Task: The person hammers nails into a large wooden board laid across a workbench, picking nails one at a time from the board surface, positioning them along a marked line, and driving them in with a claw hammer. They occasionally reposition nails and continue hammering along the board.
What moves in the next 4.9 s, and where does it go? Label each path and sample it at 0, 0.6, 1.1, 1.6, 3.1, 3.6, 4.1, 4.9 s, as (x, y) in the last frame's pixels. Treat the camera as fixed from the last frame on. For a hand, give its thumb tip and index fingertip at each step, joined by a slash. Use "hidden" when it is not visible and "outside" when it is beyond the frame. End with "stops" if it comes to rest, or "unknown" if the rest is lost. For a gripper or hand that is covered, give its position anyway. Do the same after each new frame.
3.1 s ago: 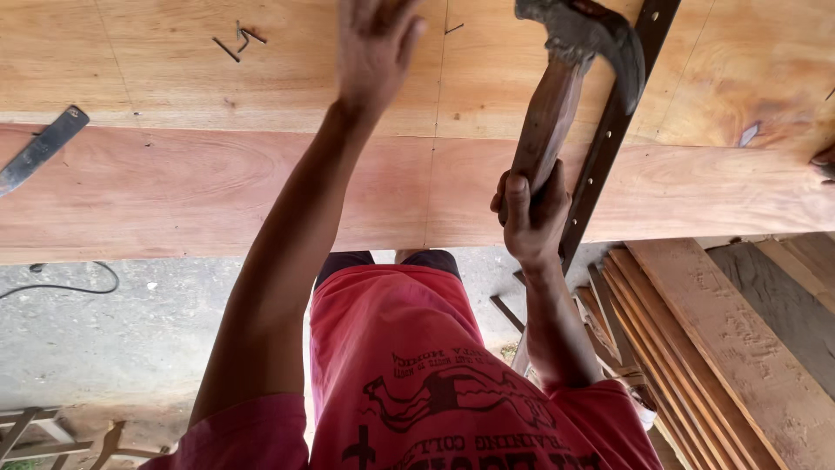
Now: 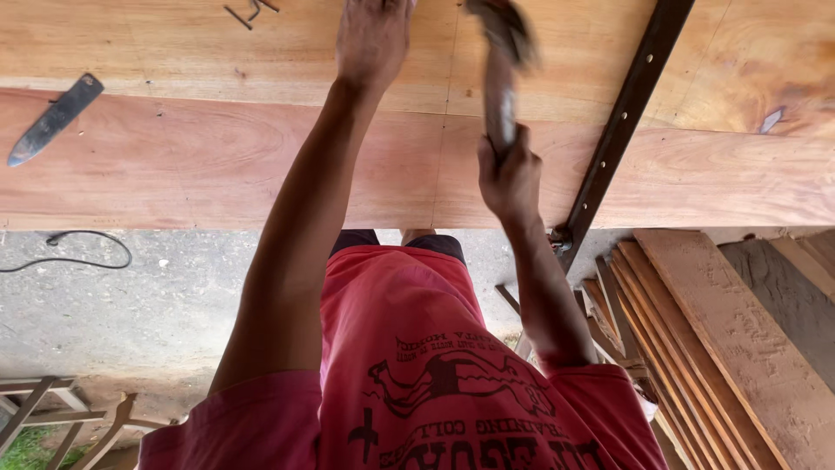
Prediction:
claw hammer with wooden handle: (501, 81) (509, 80) (498, 86) (490, 89) outside outside (546, 5) outside
small dark nail: (267, 5) (284, 6) hidden hidden outside stops
left hand: (405, 1)/outside (289, 35)/(288, 21) (305, 27)/(301, 27) outside outside unknown
right hand: (491, 139)/(507, 139) (494, 140)/(504, 145) (486, 145)/(497, 150) (479, 146)/(489, 153) (534, 54)/(554, 51) (564, 43)/(573, 58) (526, 83)/(527, 95) (533, 57)/(549, 57)

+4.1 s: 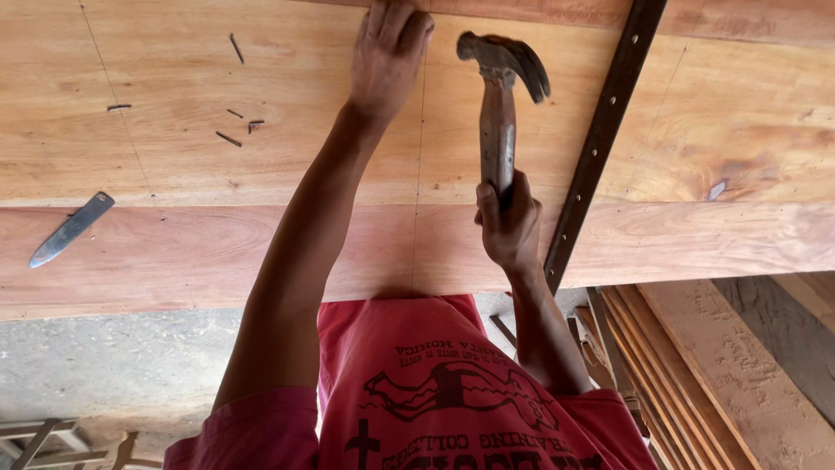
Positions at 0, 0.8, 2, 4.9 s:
claw hammer with wooden handle: (498, 115) (503, 88) (495, 103) (467, 87)
left hand: (425, 21)/(422, 27) (407, 25)/(406, 7) (413, 8)/(412, 27) (381, 8)/outside
right hand: (485, 181)/(489, 185) (486, 166)/(504, 159) (482, 170)/(495, 164) (469, 154)/(486, 156)

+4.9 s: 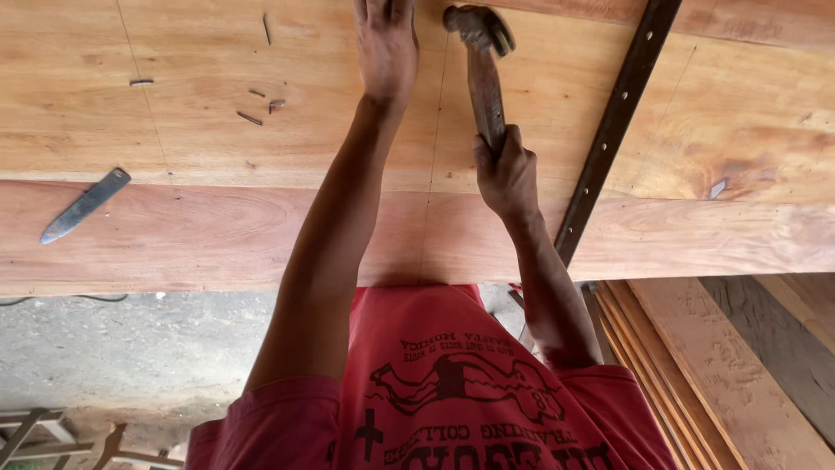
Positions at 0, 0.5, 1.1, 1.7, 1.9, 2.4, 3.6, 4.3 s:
claw hammer with wooden handle: (484, 78) (487, 80) (484, 78) (485, 85) (487, 92) (486, 91) (503, 56) (519, 71)
long dark nail: (249, 117) (249, 117) hidden hidden hidden outside hidden hidden
left hand: outside (358, 103)/(361, 81) (236, 90)/(234, 81) (226, 94)/(223, 94) (234, 86)/(224, 85) outside outside outside
right hand: (483, 145)/(499, 148) (476, 136)/(491, 147) (476, 137)/(488, 143) (476, 140)/(482, 149) (478, 144)/(483, 154) (476, 145)/(483, 153) (497, 124)/(516, 117) (502, 140)/(514, 142)

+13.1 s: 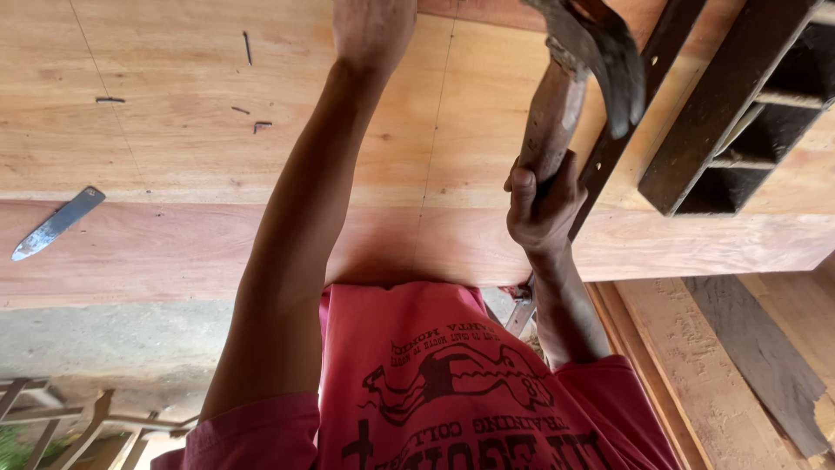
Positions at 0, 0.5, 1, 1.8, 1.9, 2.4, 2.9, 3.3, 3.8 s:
claw hammer with wooden handle: (558, 102) (504, 86) (595, 85) outside outside outside (800, 92) (498, 128) (540, 21)
right hand: (514, 157)/(526, 154) (496, 151)/(520, 147) (567, 184)/(590, 137) outside outside outside outside (555, 180)/(553, 156) outside

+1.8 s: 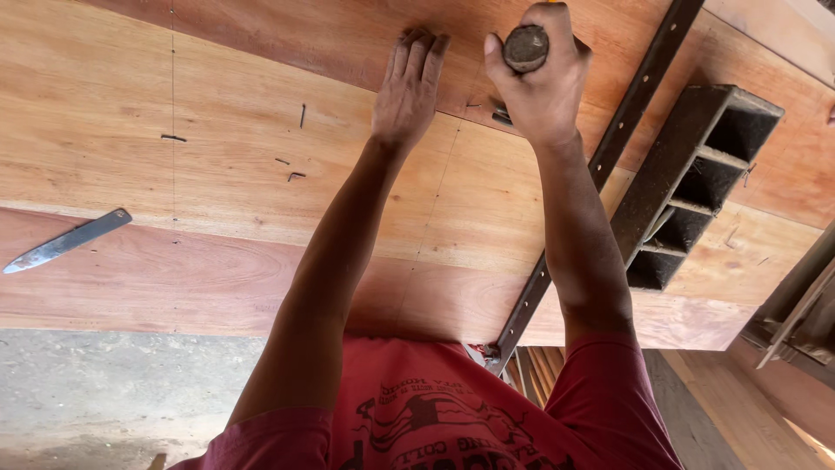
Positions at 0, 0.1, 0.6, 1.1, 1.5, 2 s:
claw hammer with wooden handle: (522, 59) (502, 56) (455, 99) (694, 207) (484, 207) (526, 137)
left hand: (430, 70)/(439, 32) (424, 61)/(425, 25) (396, 59)/(390, 14) (437, 71)/(440, 46) (454, 167)/(444, 156) (462, 162)/(444, 144)
right hand: (496, 42)/(525, 36) (464, 36)/(492, 25) (368, 88)/(392, 66) outside/(834, 187) (527, 253)/(525, 233) (591, 80)/(577, 73)

